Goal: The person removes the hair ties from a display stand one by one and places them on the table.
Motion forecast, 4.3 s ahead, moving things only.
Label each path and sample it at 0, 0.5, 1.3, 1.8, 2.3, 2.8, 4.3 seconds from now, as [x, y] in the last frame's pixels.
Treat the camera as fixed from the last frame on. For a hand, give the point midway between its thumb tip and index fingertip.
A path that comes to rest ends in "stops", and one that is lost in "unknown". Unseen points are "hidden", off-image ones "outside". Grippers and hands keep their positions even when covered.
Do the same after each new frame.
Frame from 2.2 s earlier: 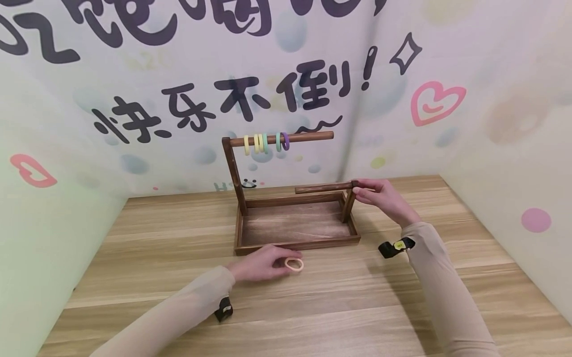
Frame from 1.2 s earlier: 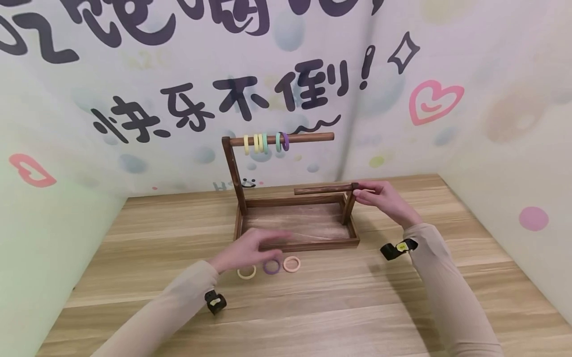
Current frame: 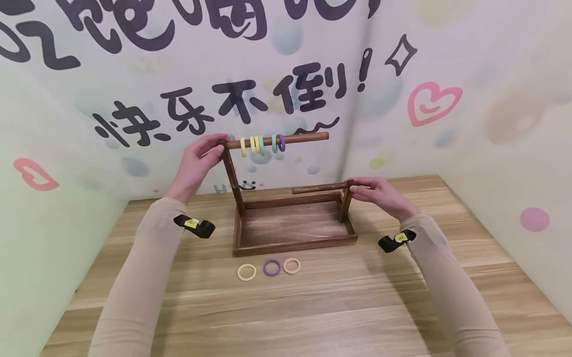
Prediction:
right hand: [349, 186] [349, 187] [340, 168] [317, 165] [302, 143] [282, 134] [287, 138]

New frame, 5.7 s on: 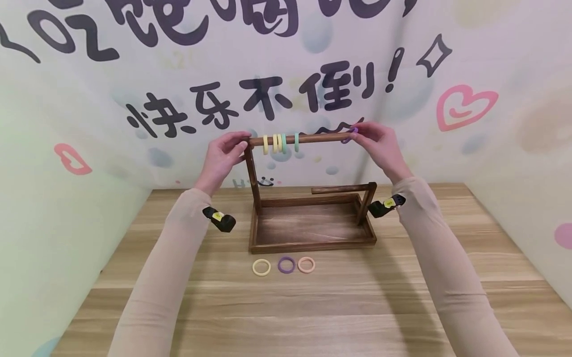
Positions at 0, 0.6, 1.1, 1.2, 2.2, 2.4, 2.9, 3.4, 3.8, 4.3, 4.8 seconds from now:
purple hair tie: [349, 135] [361, 151] [364, 168] [363, 171] [346, 209] [341, 219] [328, 237] [324, 247] [324, 255] [322, 264] [323, 263]
right hand: [349, 131] [363, 148] [365, 165] [365, 168] [346, 208] [342, 217] [328, 233] [324, 244] [323, 252] [321, 261] [323, 258]

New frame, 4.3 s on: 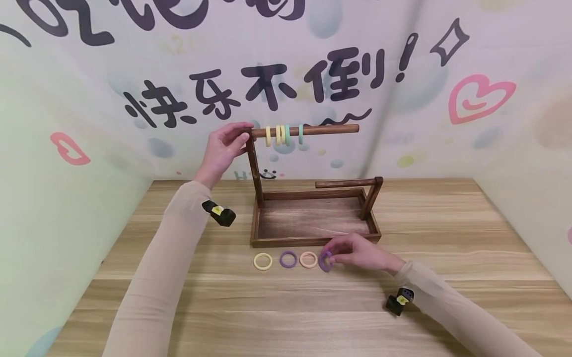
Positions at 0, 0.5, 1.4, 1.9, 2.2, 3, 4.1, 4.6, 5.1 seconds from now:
right hand: [324, 258] [326, 255] [328, 250] [317, 246] [313, 240] [310, 216] [314, 151] [308, 133] [298, 130]

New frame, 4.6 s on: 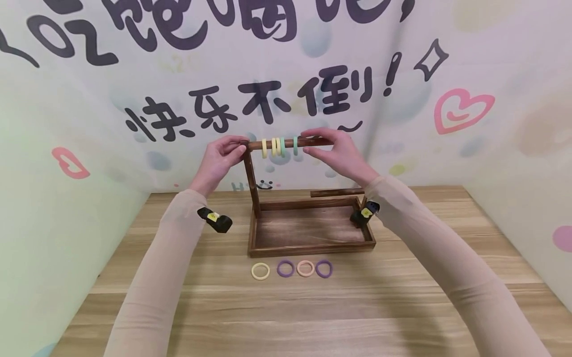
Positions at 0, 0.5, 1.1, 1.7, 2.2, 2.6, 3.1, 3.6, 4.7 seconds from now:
mint green hair tie: [295, 146] [295, 146] [295, 146] [299, 142] [311, 141] [326, 141] [336, 139] [350, 139] [364, 155]
right hand: [302, 144] [292, 141] [291, 142] [296, 138] [308, 135] [323, 135] [334, 133] [350, 132] [364, 148]

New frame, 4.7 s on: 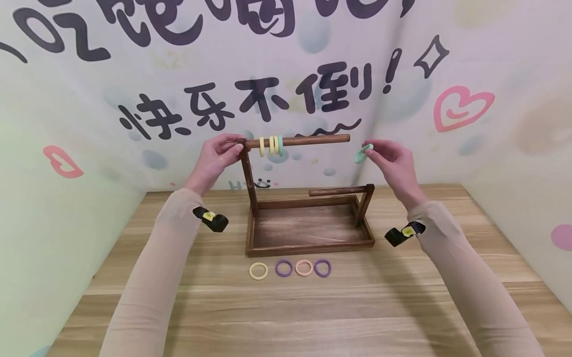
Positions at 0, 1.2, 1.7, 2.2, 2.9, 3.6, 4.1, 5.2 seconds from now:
mint green hair tie: [363, 154] [355, 201] [352, 215] [349, 231] [344, 251] [341, 264] stops
right hand: [363, 147] [355, 196] [353, 209] [349, 226] [342, 246] [337, 258] [337, 257] [333, 248]

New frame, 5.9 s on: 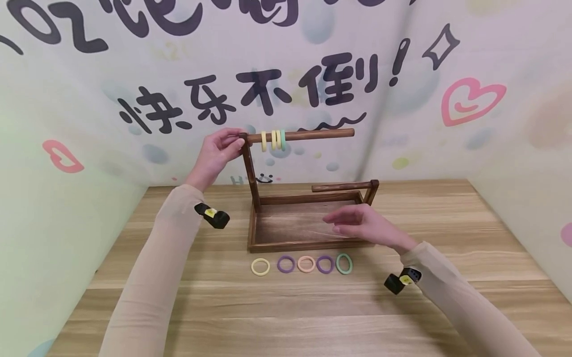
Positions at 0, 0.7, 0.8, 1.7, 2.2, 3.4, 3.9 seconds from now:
right hand: [329, 225] [321, 202] [321, 197] [316, 157] [305, 146] [280, 137] [281, 136]

